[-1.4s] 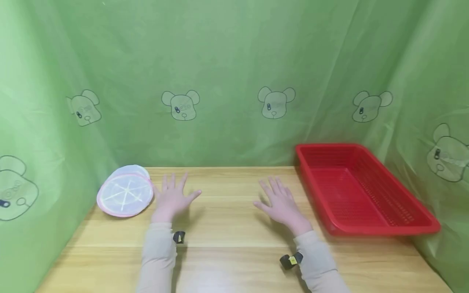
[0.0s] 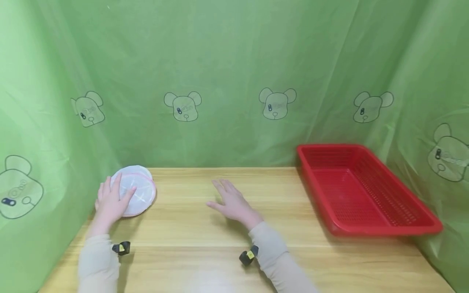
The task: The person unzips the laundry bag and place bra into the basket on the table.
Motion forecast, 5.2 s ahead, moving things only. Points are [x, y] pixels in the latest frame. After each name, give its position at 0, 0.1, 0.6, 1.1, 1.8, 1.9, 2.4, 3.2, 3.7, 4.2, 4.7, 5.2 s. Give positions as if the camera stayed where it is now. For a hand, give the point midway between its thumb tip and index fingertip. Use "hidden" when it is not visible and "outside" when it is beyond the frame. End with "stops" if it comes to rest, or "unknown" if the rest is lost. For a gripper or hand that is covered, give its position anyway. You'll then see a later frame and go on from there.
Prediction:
white mesh laundry bag with pink trim: [132, 191] [133, 191] [131, 192] [129, 192] [146, 193] [150, 194] [161, 194] [182, 193] [198, 194] [208, 196] [214, 199] [215, 199]
left hand: [140, 179] [135, 181] [123, 189] [119, 194] [138, 193] [142, 193] [153, 192] [176, 191] [191, 193] [200, 196] [207, 199] [207, 199]
right hand: [222, 190] [219, 190] [204, 192] [191, 193] [187, 197] [187, 197] [191, 194] [212, 193] [229, 195] [237, 198] [244, 203] [247, 203]

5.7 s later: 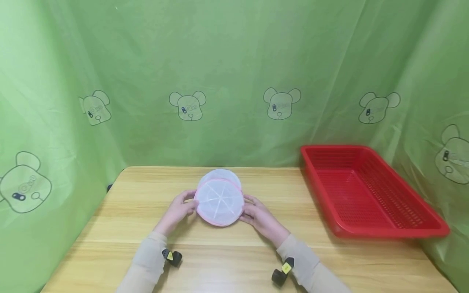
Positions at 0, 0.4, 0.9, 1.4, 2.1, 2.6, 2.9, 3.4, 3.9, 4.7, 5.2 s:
left hand: [210, 195] [212, 189] [214, 184] [213, 197] [215, 191] [210, 201] [210, 212] [211, 208] [211, 199] [211, 190] [211, 191]
right hand: [253, 201] [258, 195] [256, 189] [253, 191] [255, 195] [255, 196] stops

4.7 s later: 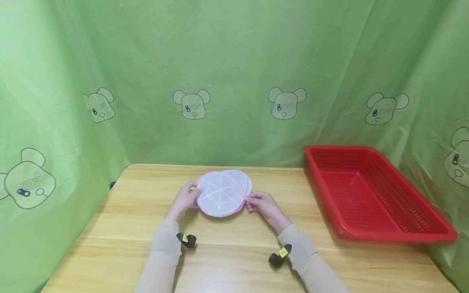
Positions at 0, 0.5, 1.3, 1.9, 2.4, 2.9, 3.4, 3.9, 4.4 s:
left hand: [214, 189] [213, 190] [213, 191] [213, 193] [213, 193] [213, 194] [215, 189] [213, 191] [212, 201]

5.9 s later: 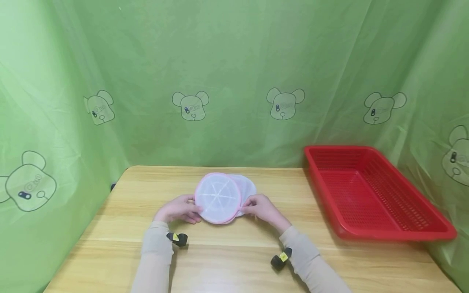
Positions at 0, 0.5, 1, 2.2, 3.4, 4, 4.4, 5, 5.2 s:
right hand: [253, 209] [251, 210] [251, 209] [254, 206] [255, 204] [256, 202] stops

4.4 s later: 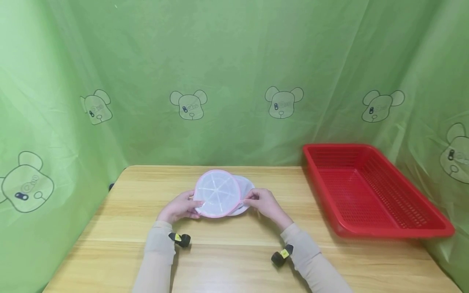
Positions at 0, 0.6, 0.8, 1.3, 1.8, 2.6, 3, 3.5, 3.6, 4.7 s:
right hand: [255, 201] [256, 200] [256, 199] [257, 198] [256, 202] [253, 208] stops

